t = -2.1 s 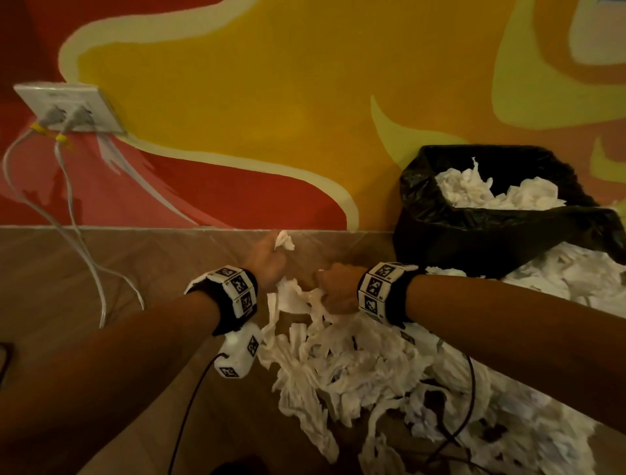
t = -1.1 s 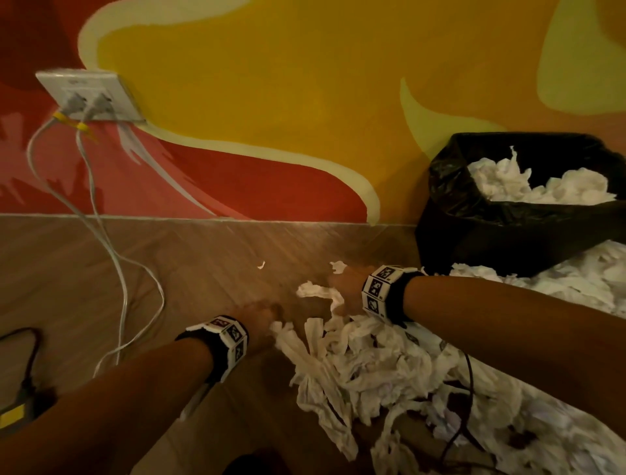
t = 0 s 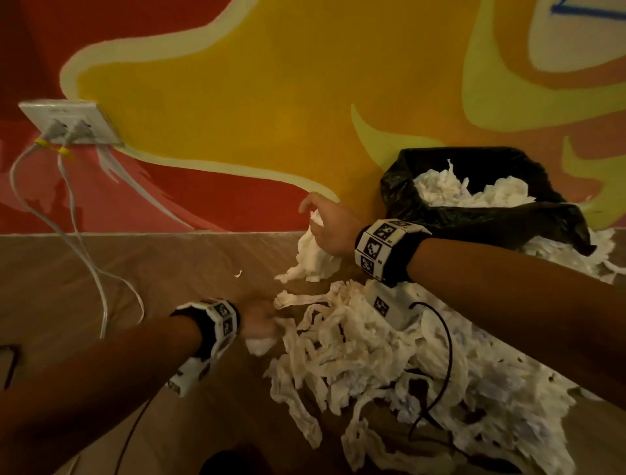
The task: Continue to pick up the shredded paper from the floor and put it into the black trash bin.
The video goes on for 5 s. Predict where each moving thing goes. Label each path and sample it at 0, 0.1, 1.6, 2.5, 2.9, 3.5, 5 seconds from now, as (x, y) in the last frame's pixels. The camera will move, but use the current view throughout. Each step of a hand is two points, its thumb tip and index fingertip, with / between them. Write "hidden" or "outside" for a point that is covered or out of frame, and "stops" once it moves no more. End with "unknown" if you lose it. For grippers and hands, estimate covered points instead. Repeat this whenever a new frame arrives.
handful of white shredded paper: (259, 344) (257, 312) (457, 147) (463, 187) hidden hidden hidden
handful of white shredded paper: (313, 255) (323, 253) (505, 166) (493, 193) hidden hidden hidden
left hand: (282, 333)/(279, 333) (290, 297)/(288, 306) (472, 146)/(462, 146) (453, 195)/(451, 191) (474, 190)/(449, 203) (471, 201)/(457, 204) (287, 361)/(299, 328)
right hand: (311, 218)/(303, 213) (315, 208)/(305, 206) (516, 163)/(500, 160) (517, 187)/(498, 178) (501, 194)/(479, 204) (488, 202)/(484, 207) (318, 321)/(316, 317)

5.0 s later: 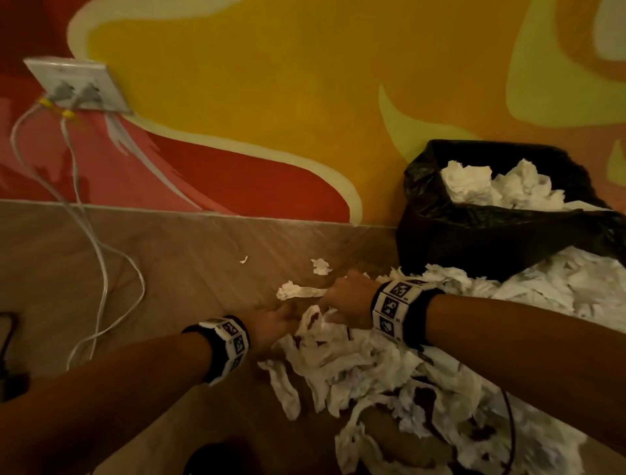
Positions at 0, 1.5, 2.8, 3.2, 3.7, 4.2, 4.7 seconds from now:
handful of white shredded paper: (282, 384) (295, 314) (278, 328) (295, 269) (331, 239) (385, 166) (380, 184)
handful of white shredded paper: (300, 291) (352, 247) (330, 293) (336, 257) (381, 230) (394, 237) (407, 198)
left hand: (288, 355)/(302, 322) (314, 300)/(304, 281) (307, 304)/(306, 299) (312, 239)/(309, 259) (346, 209)/(360, 195) (383, 128)/(389, 174) (381, 166)/(407, 150)
right hand: (324, 316)/(322, 312) (369, 245)/(350, 236) (330, 297)/(325, 290) (340, 247)/(355, 254) (386, 213)/(369, 207) (365, 209)/(383, 234) (388, 175)/(384, 187)

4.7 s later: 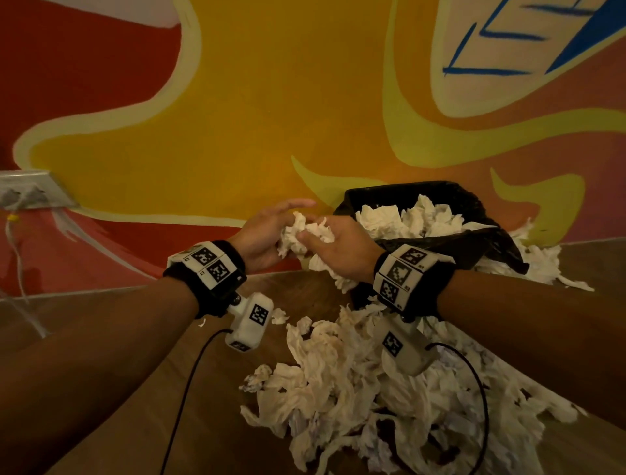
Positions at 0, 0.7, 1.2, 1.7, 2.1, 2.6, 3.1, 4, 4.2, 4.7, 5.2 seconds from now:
handful of white shredded paper: (291, 238) (354, 202) (402, 223) hidden hidden hidden hidden hidden hidden hidden hidden
handful of white shredded paper: (320, 245) (431, 181) (434, 217) hidden hidden hidden hidden hidden hidden hidden hidden
handful of white shredded paper: hidden hidden hidden hidden hidden hidden hidden (262, 378) (264, 385) (257, 375) (279, 381)
handful of white shredded paper: hidden hidden hidden hidden hidden hidden hidden (296, 343) (291, 374) (288, 352) (308, 318)
left hand: (297, 221)/(315, 205) (363, 167)/(369, 188) (395, 236)/(405, 209) (397, 229)/(394, 234) (425, 232)/(403, 243) (425, 249)/(417, 243) (410, 229)/(395, 232) (259, 386)/(269, 361) (265, 423)/(280, 367) (257, 371)/(261, 374) (292, 402)/(283, 364)
right hand: (298, 229)/(301, 238) (433, 185)/(418, 186) (444, 205)/(435, 211) (430, 224)/(421, 226) (414, 229)/(407, 230) (411, 227)/(414, 247) (418, 206)/(415, 194) (306, 362)/(300, 358) (302, 406)/(291, 385) (290, 362)/(301, 366) (304, 306)/(306, 305)

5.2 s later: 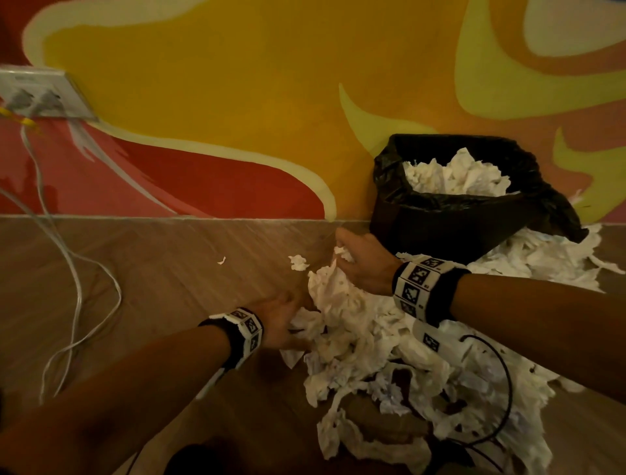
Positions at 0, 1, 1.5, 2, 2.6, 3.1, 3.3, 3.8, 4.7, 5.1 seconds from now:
handful of white shredded paper: (298, 323) (272, 245) (297, 264) (291, 270) (285, 318) (297, 258) (310, 236) (351, 155) (442, 164) (451, 181)
handful of white shredded paper: (338, 266) (321, 276) (323, 271) (344, 268) (362, 271) (382, 252) (382, 245) (396, 199) (467, 166) (469, 183)
left hand: (312, 344)/(302, 309) (266, 252)/(272, 253) (304, 269)/(302, 253) (301, 267)/(296, 281) (290, 333)/(287, 318) (307, 261)/(302, 269) (315, 234)/(322, 227) (378, 184)/(368, 173) (457, 169)/(445, 161) (447, 184)/(446, 178)
right hand: (336, 254)/(337, 253) (312, 318)/(318, 292) (321, 290)/(318, 281) (348, 281)/(353, 270) (363, 273)/(361, 265) (387, 252)/(380, 250) (392, 250)/(376, 246) (390, 203)/(382, 195) (477, 179)/(462, 164) (470, 186)/(464, 180)

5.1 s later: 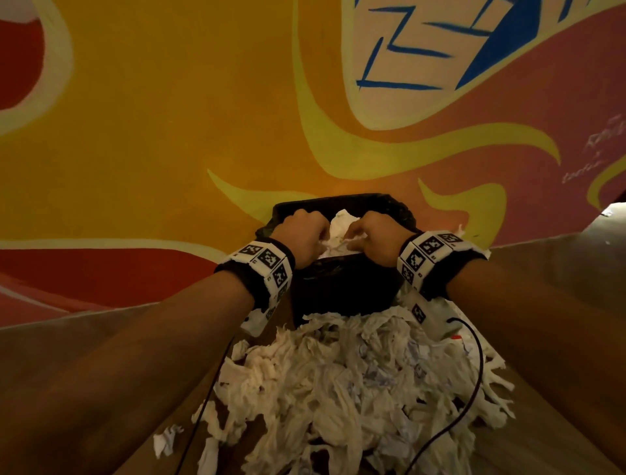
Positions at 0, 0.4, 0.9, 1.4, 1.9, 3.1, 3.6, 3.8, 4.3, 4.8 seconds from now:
handful of white shredded paper: hidden hidden hidden hidden (201, 454) (204, 430) (200, 416) (209, 413) (208, 382) (225, 367)
handful of white shredded paper: hidden hidden hidden hidden hidden (214, 355) (223, 316) (239, 327) (245, 330) (262, 335)
left hand: (324, 245)/(324, 239) (332, 246)/(316, 254) (350, 255)/(338, 248) (305, 232)/(308, 236) (189, 376)/(194, 367) (216, 451)/(217, 393) (219, 411)/(214, 404) (226, 431)/(214, 378) (221, 392)/(228, 369) (235, 380)/(239, 376)
right hand: (347, 244)/(345, 238) (348, 244)/(340, 245) (341, 254)/(337, 259) (320, 226)/(322, 228) (240, 328)/(241, 334) (209, 352)/(214, 346) (223, 328)/(231, 305) (248, 326)/(242, 314) (235, 341)/(247, 329) (265, 342)/(269, 345)

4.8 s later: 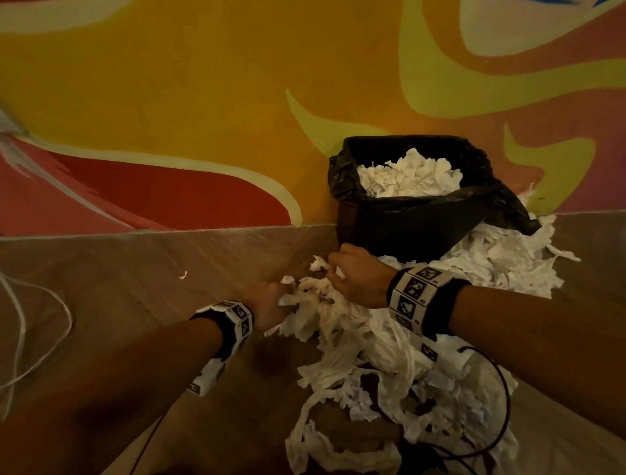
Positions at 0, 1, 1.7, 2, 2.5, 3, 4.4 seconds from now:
handful of white shredded paper: (287, 292) (250, 301) (273, 324) (280, 320) (286, 297) (376, 105) (406, 175)
handful of white shredded paper: (328, 266) (283, 284) (277, 255) (299, 236) (325, 233) (415, 133) (420, 178)
left hand: (293, 305)/(294, 303) (270, 307)/(262, 301) (277, 336)/(278, 316) (291, 331)/(289, 304) (291, 293)/(293, 272) (377, 109)/(372, 95) (417, 186)/(390, 203)
right hand: (330, 273)/(334, 276) (284, 293)/(277, 274) (272, 253)/(274, 253) (298, 234)/(292, 234) (319, 218)/(320, 234) (422, 111)/(399, 131) (425, 187)/(428, 201)

